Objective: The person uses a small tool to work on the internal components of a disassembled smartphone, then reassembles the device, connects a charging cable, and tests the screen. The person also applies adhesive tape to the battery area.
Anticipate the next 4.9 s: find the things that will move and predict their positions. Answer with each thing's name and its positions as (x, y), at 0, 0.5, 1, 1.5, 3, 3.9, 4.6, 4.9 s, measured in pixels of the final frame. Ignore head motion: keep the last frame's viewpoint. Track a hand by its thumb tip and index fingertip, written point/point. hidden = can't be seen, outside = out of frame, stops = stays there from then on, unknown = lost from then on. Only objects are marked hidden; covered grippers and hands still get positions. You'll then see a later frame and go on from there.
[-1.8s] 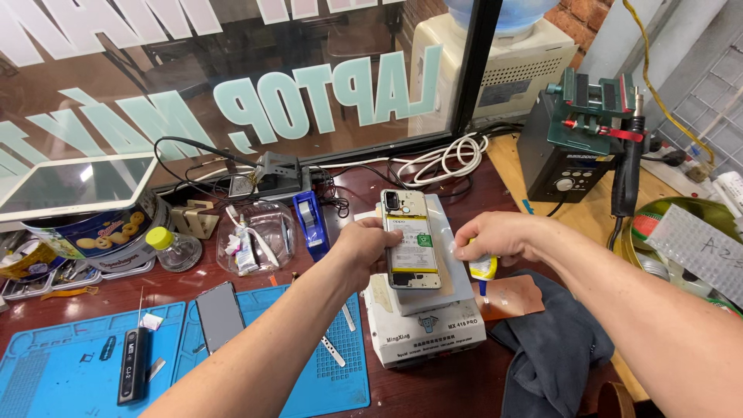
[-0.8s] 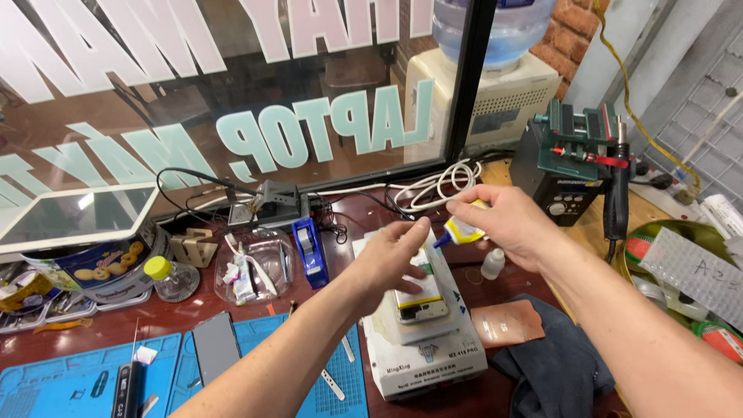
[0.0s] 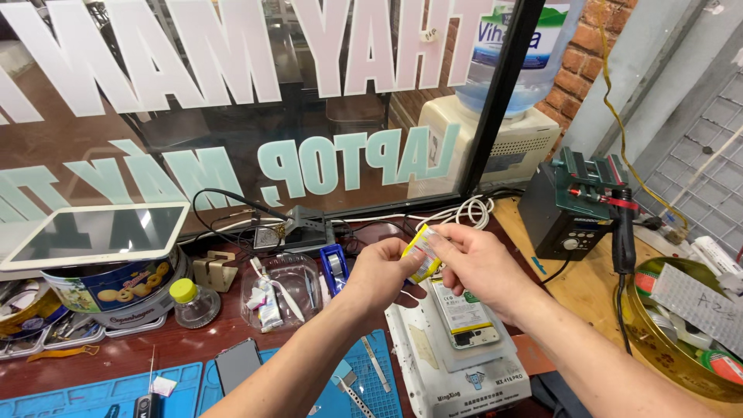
yellow glue tube: (423, 254) (426, 250) (440, 249) (455, 261) (450, 259) (445, 263) (441, 271) (441, 271)
small blue glue cap: (436, 282) (410, 290) (420, 289) (448, 305) (443, 319) (438, 312) (434, 317) (438, 303)
left hand: (424, 251)/(424, 264) (415, 236)/(439, 262) (425, 244)/(427, 248) (433, 245)/(438, 253) (424, 216)/(431, 233) (428, 241)/(432, 248) (425, 240)/(419, 238) (420, 251)/(417, 243)
right hand: (427, 245)/(418, 248) (429, 238)/(417, 231) (440, 234)/(429, 225) (444, 239)/(432, 234) (435, 220)/(434, 224) (436, 232)/(434, 235) (435, 241)/(425, 238) (434, 242)/(426, 243)

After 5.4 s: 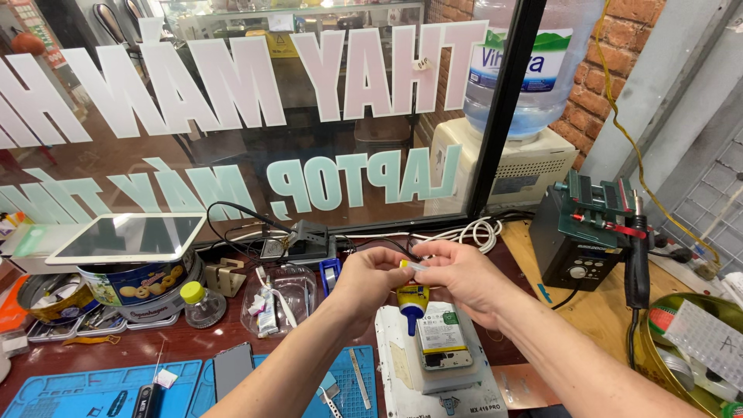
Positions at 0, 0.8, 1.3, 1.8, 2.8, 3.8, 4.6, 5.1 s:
yellow glue tube: (412, 290) (412, 271) (423, 263) (426, 262) (429, 271) (455, 263) (439, 248) (420, 249)
small blue glue cap: (411, 327) hidden hidden hidden (409, 273) hidden (330, 348) (330, 348)
left hand: (411, 267)/(410, 264) (409, 275)/(406, 266) (413, 267)/(410, 256) (406, 258)/(408, 262) (409, 258)/(411, 279) (317, 338)/(318, 336) (434, 325)/(427, 298) (438, 329)/(432, 306)
right hand: (417, 272)/(411, 260) (413, 286)/(413, 262) (416, 278)/(415, 269) (422, 263)/(411, 262) (428, 274)/(420, 259) (456, 262)/(449, 255) (434, 249)/(431, 249) (420, 254)/(421, 251)

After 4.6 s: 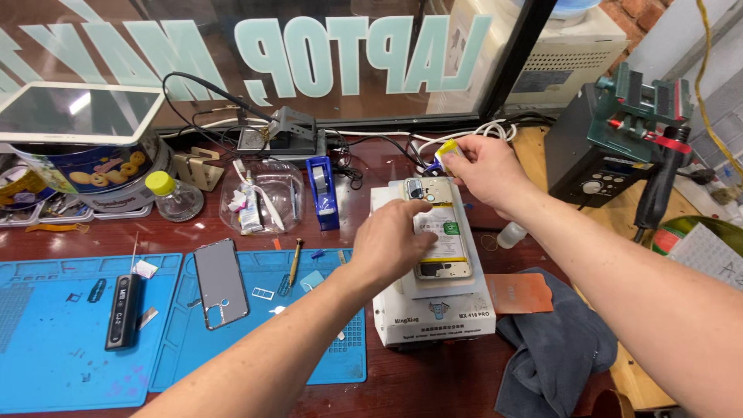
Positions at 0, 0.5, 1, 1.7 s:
yellow glue tube: (447, 156) (425, 155) stops
right hand: (441, 157)/(437, 157) (425, 162)/(425, 159) stops

